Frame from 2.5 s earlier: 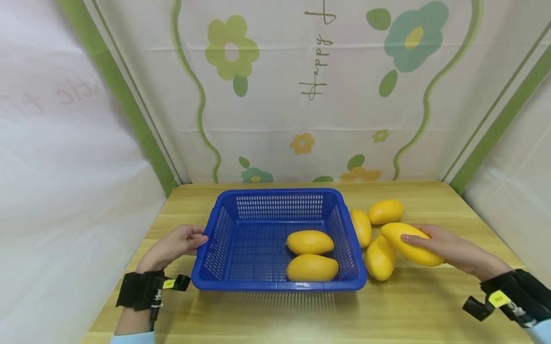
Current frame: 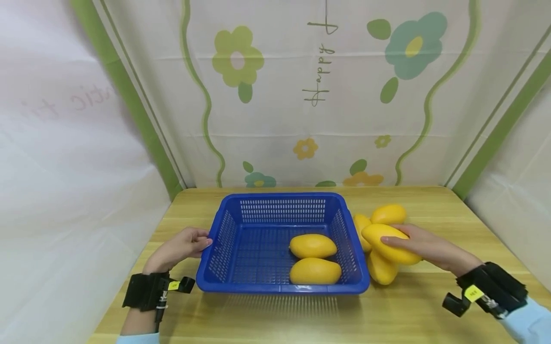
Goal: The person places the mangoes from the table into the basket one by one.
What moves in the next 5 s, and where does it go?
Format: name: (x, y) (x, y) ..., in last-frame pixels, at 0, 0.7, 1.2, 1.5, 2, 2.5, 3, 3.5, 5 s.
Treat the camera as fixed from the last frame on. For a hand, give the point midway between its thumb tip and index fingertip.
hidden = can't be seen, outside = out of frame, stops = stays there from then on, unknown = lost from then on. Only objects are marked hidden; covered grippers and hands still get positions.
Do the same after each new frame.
yellow mango: (392, 244) (386, 241) (383, 239) (380, 237) (373, 233) (367, 230) (355, 227) (346, 223) (324, 216)
right hand: (383, 239) (377, 238) (376, 236) (373, 235) (365, 228) (359, 225) (348, 222) (339, 219) (316, 214)

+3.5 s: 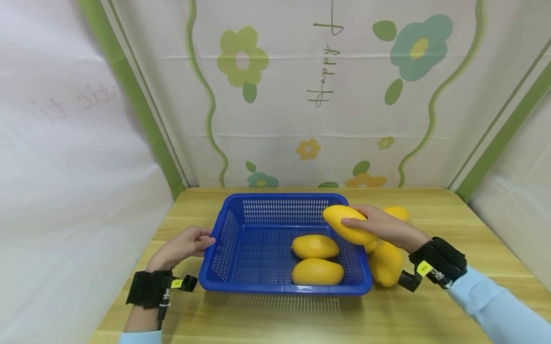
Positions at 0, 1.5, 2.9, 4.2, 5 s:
yellow mango: (350, 225) (327, 217) (312, 223) stops
right hand: (342, 220) (319, 215) (306, 221) (310, 221) (322, 218)

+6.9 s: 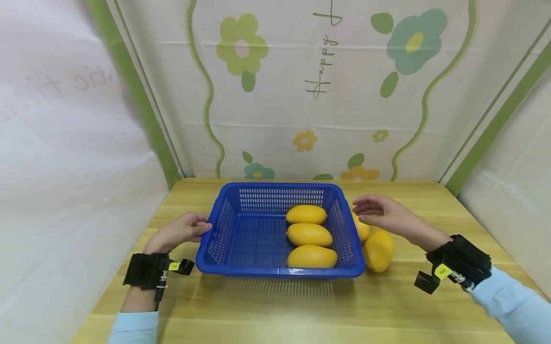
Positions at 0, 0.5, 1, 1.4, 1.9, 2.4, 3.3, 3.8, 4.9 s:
yellow mango: (378, 250) (378, 250) (378, 250) (376, 249) (377, 249) (378, 246) (379, 238) (380, 235) (379, 229)
right hand: (357, 212) (373, 224) (379, 237) (378, 239) (378, 239) (379, 240) (381, 230) (381, 227) (379, 226)

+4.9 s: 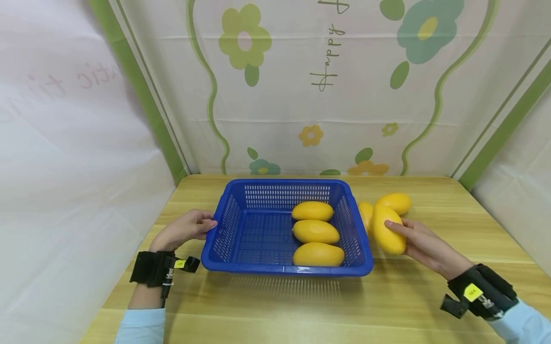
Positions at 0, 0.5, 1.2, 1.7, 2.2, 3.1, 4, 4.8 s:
yellow mango: (388, 229) (386, 228) (383, 225) (380, 221) (378, 218) (375, 214) (367, 212) (361, 210)
right hand: (388, 223) (387, 221) (383, 217) (379, 215) (378, 212) (374, 210) (366, 207) (359, 204)

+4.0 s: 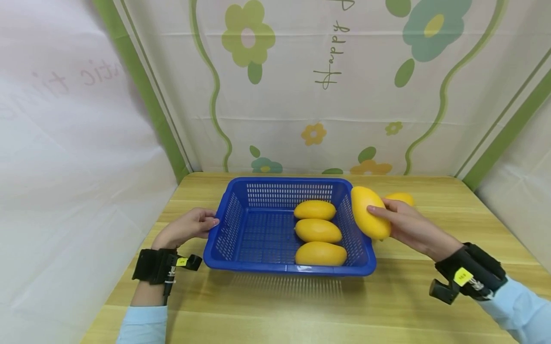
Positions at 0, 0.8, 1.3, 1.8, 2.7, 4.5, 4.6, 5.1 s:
yellow mango: (370, 212) (364, 210) (363, 209) (358, 210) (353, 210) (343, 212) stops
right hand: (369, 207) (363, 204) (360, 204) (354, 205) (350, 205) (340, 207) (339, 207) (335, 207)

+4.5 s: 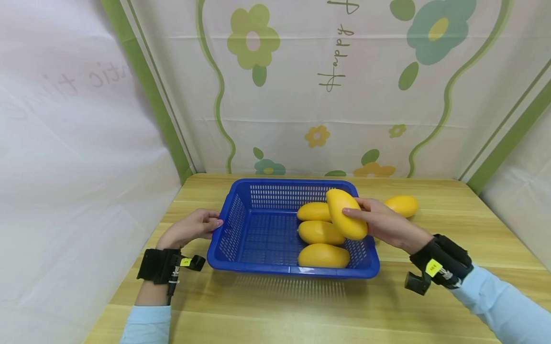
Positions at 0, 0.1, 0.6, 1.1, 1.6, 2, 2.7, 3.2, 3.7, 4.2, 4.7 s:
yellow mango: (346, 214) (345, 214) (342, 213) (337, 212) (332, 209) (327, 207) (313, 205) (303, 209) (293, 212) (284, 219) (276, 227)
right hand: (343, 209) (342, 209) (338, 209) (332, 208) (328, 205) (321, 201) (305, 202) (297, 206) (288, 211) (280, 217) (269, 225)

